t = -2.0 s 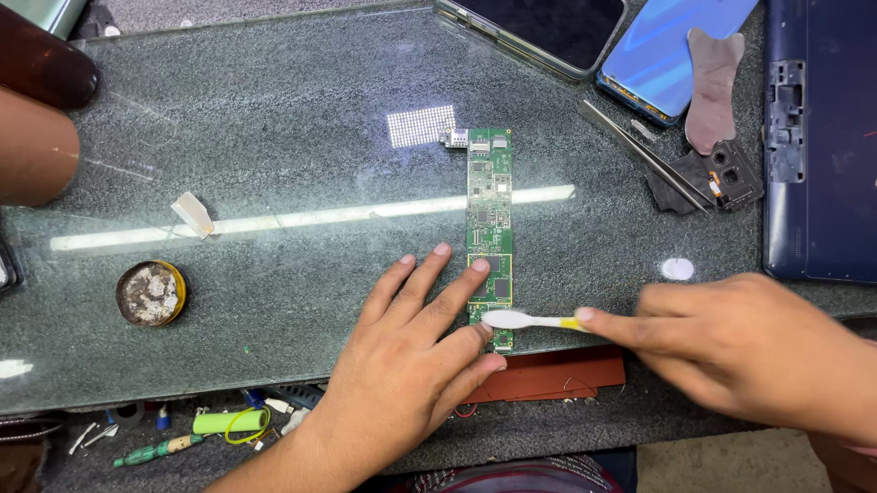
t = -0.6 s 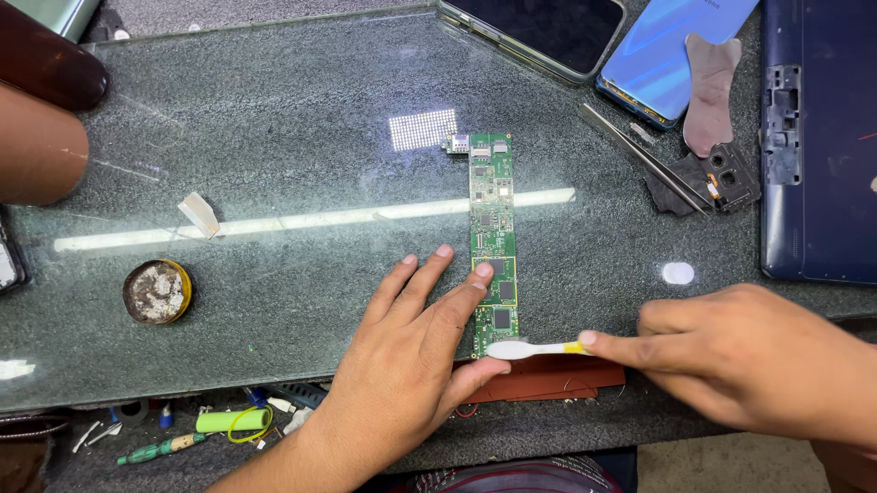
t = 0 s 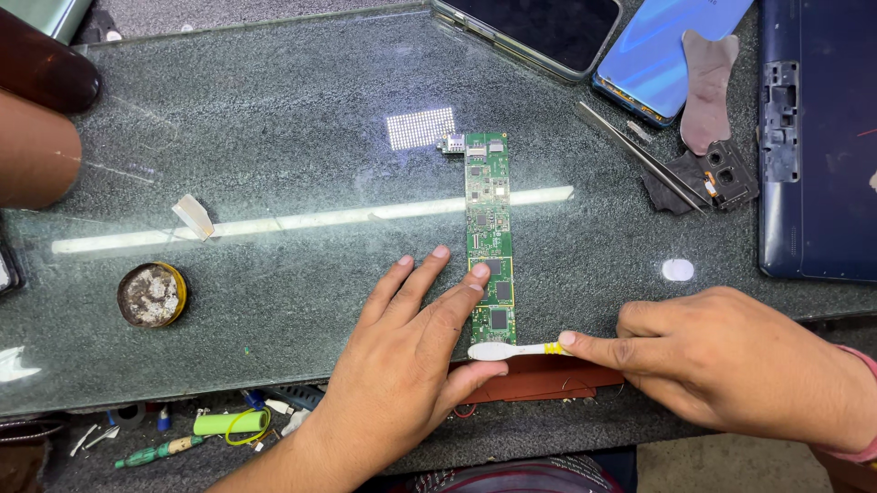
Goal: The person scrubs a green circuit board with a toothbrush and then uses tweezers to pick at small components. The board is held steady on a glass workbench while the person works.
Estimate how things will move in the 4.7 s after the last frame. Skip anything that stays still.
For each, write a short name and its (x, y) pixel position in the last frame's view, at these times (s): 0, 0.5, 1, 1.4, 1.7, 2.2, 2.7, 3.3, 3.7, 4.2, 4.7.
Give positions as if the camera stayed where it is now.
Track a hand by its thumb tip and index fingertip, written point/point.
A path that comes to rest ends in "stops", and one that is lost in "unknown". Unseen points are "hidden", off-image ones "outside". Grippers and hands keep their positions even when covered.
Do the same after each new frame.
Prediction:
white and yellow toothbrush: (573, 349) (571, 348) (584, 346) (581, 346) (573, 341) (580, 335) (591, 333) (569, 324) (565, 319) (596, 317) (587, 322)
right hand: (633, 379)/(557, 342) (630, 375)/(556, 337) (642, 375)/(565, 336) (639, 375)/(564, 333) (625, 369)/(557, 330) (638, 369)/(566, 327) (644, 367)/(571, 325) (625, 357)/(556, 315) (620, 347)/(551, 311) (633, 350)/(562, 304) (644, 354)/(579, 315)

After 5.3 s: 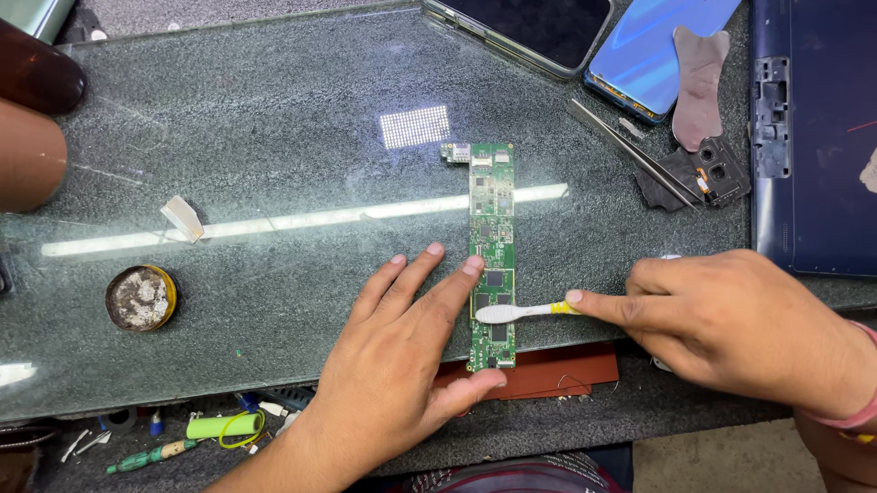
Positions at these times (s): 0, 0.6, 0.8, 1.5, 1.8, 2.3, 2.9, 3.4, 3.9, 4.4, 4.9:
green circuit board: (492, 255) (495, 258) (494, 265) (492, 265) (493, 264) (498, 285) (500, 286) (499, 290) stops
white and yellow toothbrush: (580, 307) (593, 270) (585, 316) (594, 252) (596, 231) (584, 274) (586, 264) (571, 281) (589, 228) (587, 246) (575, 280)
left hand: (498, 381)/(470, 269) (499, 392)/(463, 270) (496, 393)/(465, 272) (497, 394)/(463, 274) (496, 393)/(468, 275) (494, 410)/(494, 327) (491, 412)/(493, 327) (496, 418)/(493, 328) (489, 419)/(489, 333) stops
right hand: (634, 343)/(566, 306) (643, 315)/(582, 273) (641, 336)/(568, 302) (640, 287)/(582, 245) (630, 261)/(584, 225) (623, 284)/(569, 248) (628, 284)/(566, 251) (616, 300)/(553, 267) (630, 261)/(585, 229) (625, 276)/(567, 236) (613, 299)/(560, 268)

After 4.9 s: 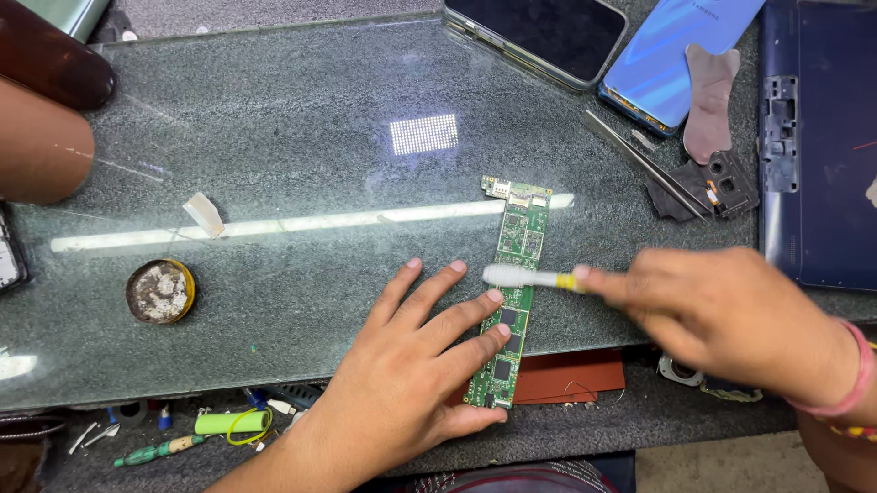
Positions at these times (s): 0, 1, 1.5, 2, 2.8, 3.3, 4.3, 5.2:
green circuit board: (513, 294) (513, 293) (511, 294) (510, 294) (476, 292) (430, 288) (440, 281) (445, 284)
white and yellow toothbrush: (586, 283) (592, 257) (605, 230) (599, 237) (617, 185) stops
metal tweezers: (650, 164) (650, 164) (650, 164) (650, 164) (642, 162) (658, 160) (664, 320) (666, 322)
left hand: (499, 423)/(502, 335) (497, 420)/(503, 332) (499, 421)/(501, 332) (499, 423)/(500, 333) (452, 357)/(473, 313) (429, 329)/(457, 293) (477, 339)/(503, 283) (484, 341)/(510, 288)
right hand: (623, 305)/(570, 272) (627, 289)/(574, 245) (636, 267)/(597, 226) (628, 272)/(586, 228) (646, 199)/(653, 159) (677, 178)/(676, 149) (582, 317)/(605, 312) (586, 321)/(606, 320)

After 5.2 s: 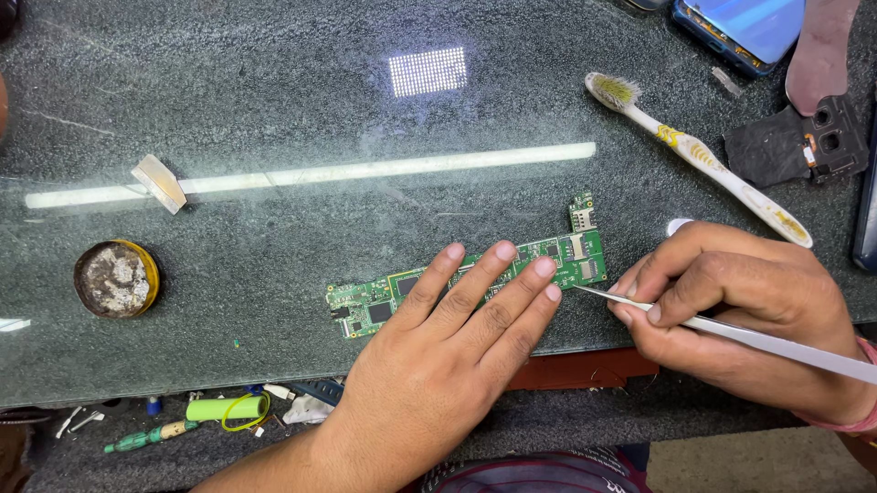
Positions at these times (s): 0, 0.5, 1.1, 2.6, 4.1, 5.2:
green circuit board: (467, 285) (470, 287) (467, 292) (498, 262) (533, 263) (523, 294)
white and yellow toothbrush: (697, 155) (697, 155) (697, 155) (611, 279) (626, 282) (612, 280)
metal tweezers: (736, 333) (738, 334) (781, 373) (585, 408) stops
left hand: (514, 354)/(548, 292) (515, 356)/(550, 293) (531, 391)/(547, 320) (456, 328)/(431, 290) (498, 387)/(480, 326) (490, 400)/(505, 302)
right hand: (635, 327)/(660, 328) (638, 324)/(666, 326) (742, 371)/(746, 387) (642, 325)/(603, 273) (674, 315)/(613, 266) (661, 324)/(604, 277)

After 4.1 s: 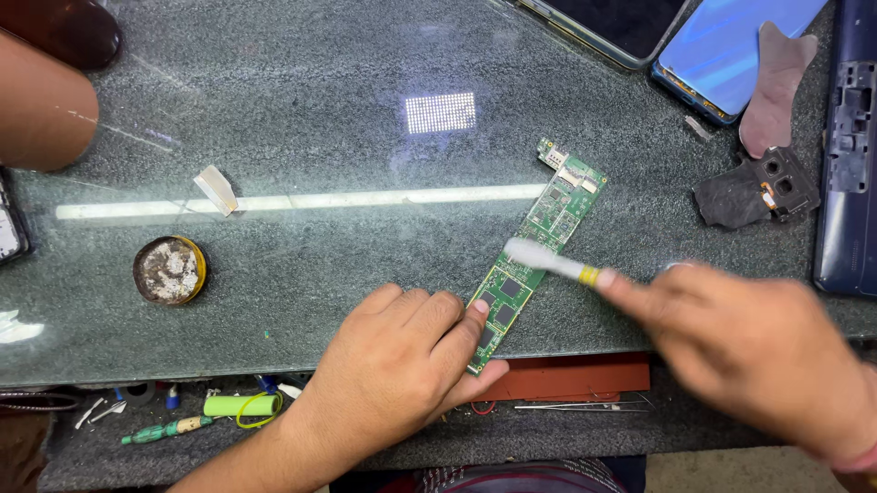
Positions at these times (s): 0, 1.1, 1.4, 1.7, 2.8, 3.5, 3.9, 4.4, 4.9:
green circuit board: (528, 263) (519, 289) (520, 289) (519, 291) (509, 294) (507, 296) (465, 275) (396, 270) (407, 283)
white and yellow toothbrush: (610, 285) (599, 284) (622, 260) (610, 281) (629, 247) (602, 290) (640, 233) (631, 238) (628, 268)
left hand: (495, 373)/(480, 316) (487, 385)/(502, 293) (491, 387)/(501, 297) (490, 387)/(500, 297) (488, 400)/(495, 303) (493, 400)/(496, 301) (409, 371)/(446, 295) (381, 314)/(428, 268) (472, 370)/(501, 299)
right hand: (655, 319)/(599, 272) (644, 328)/(592, 283) (657, 312)/(610, 263) (656, 317)/(600, 270) (657, 287)/(622, 245) (645, 327)/(589, 285) (652, 263)/(633, 217) (638, 257)/(622, 208) (662, 301)/(614, 262)

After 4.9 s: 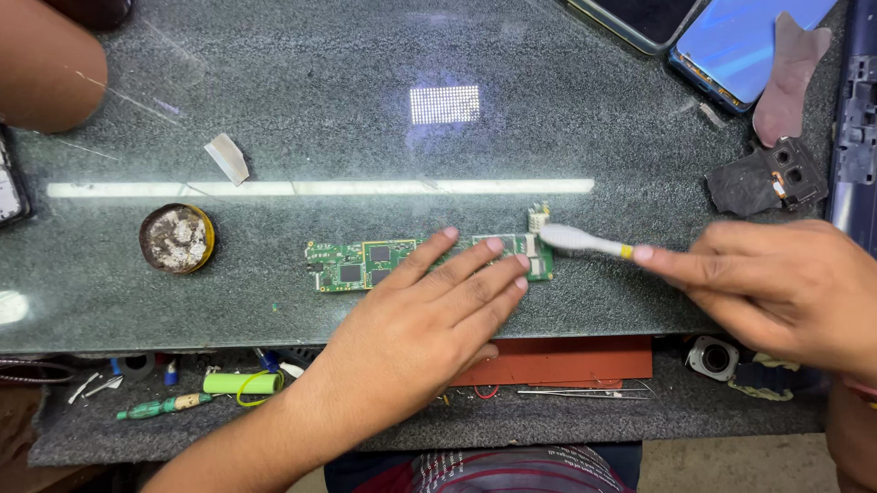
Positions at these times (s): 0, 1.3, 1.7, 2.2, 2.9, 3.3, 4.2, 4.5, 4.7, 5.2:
green circuit board: (428, 263) (435, 266) (436, 263) (437, 267) (436, 270) (441, 278) (445, 282) (447, 280) stops
white and yellow toothbrush: (650, 256) (635, 164) stops
metal tweezers: (582, 393) (582, 393) (582, 393) (582, 393) (568, 401) (575, 410) (684, 357) (693, 355) (653, 358) (624, 355)
left hand: (490, 352)/(523, 281) (505, 350)/(521, 300) (512, 351)/(519, 300) (504, 354)/(500, 282) (493, 324)/(498, 271) (496, 329)/(500, 281) (497, 355)/(503, 300) (500, 350)/(505, 299) (501, 344)/(507, 295) (488, 335)/(523, 282)
right hand: (680, 291)/(634, 250) (651, 414)/(619, 393) (591, 408)/(579, 385) (589, 417)/(590, 403) (606, 424)/(564, 405) (592, 435)/(571, 404) (645, 439)/(667, 418) (629, 353)/(665, 345) (607, 352)/(638, 354) (610, 378)/(614, 360)

